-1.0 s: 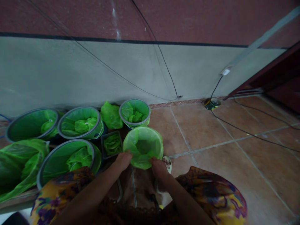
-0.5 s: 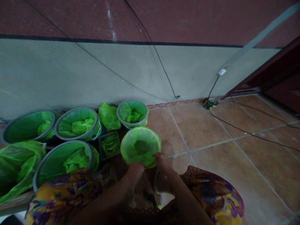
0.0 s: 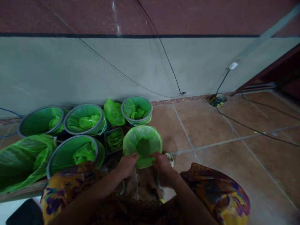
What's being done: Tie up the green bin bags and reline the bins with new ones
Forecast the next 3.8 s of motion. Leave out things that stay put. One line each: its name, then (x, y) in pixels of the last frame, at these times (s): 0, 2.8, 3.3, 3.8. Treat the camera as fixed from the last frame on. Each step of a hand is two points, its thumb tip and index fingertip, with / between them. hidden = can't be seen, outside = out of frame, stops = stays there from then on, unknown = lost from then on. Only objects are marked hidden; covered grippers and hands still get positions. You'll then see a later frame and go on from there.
left hand: (133, 165)/(140, 159) (138, 169)/(139, 171) (139, 172)/(141, 171) (125, 163)/(131, 156)

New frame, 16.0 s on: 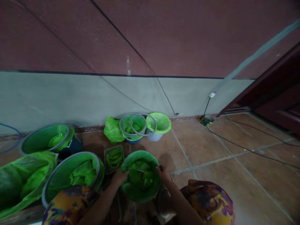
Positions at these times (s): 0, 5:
left hand: (126, 171)/(124, 170) (107, 177)/(109, 177)

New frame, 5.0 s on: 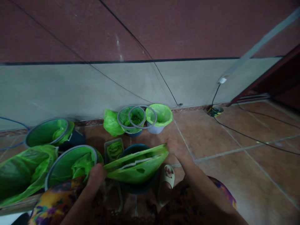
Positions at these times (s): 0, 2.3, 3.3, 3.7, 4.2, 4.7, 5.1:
left hand: (103, 170)/(106, 170) (146, 170)/(146, 174) (140, 158)/(141, 159) (132, 147)/(134, 149) (134, 140)/(136, 138) (142, 145)/(144, 150) (150, 162)/(151, 166)
right hand: (167, 147)/(164, 148) (148, 167)/(143, 164) (148, 172)/(146, 174) (141, 160)/(142, 161) (133, 148)/(136, 149) unknown

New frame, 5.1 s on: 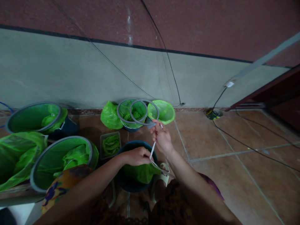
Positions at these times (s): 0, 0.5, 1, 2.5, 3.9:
green drawstring bin bag: (140, 170) (134, 163) (139, 164) (136, 162) (141, 163)
left hand: (153, 163)/(153, 166) (144, 147)/(144, 148) (146, 142)/(149, 145) (145, 141)/(143, 145) (143, 142)/(146, 138)
right hand: (156, 121)/(153, 121) (144, 159)/(145, 164) (146, 148)/(143, 141) (157, 144)/(157, 150) (144, 143)/(144, 147)

